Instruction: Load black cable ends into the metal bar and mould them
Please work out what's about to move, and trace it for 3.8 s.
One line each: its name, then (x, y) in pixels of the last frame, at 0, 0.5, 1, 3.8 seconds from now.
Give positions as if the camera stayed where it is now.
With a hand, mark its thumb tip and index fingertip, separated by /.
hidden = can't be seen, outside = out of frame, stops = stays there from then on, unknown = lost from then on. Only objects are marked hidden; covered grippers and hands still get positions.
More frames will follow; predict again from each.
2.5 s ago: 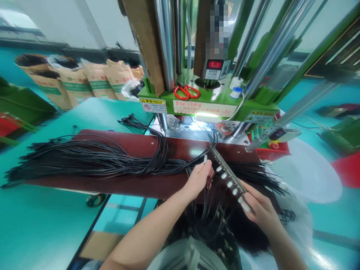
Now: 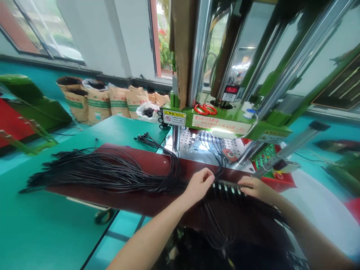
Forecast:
metal bar with connector slots: (229, 185) (223, 181) stops
bunch of black cables with silver plugs: (220, 214) (221, 193) stops
bunch of black cables with moulded ends: (220, 155) (220, 155) (220, 155) (208, 198)
left hand: (213, 176)/(212, 181) (207, 169)/(208, 174) (206, 170)/(207, 174) (223, 200)/(222, 209)
right hand: (240, 189)/(238, 191) (223, 143)/(222, 142) (210, 134)/(211, 131) (233, 151)/(233, 150)

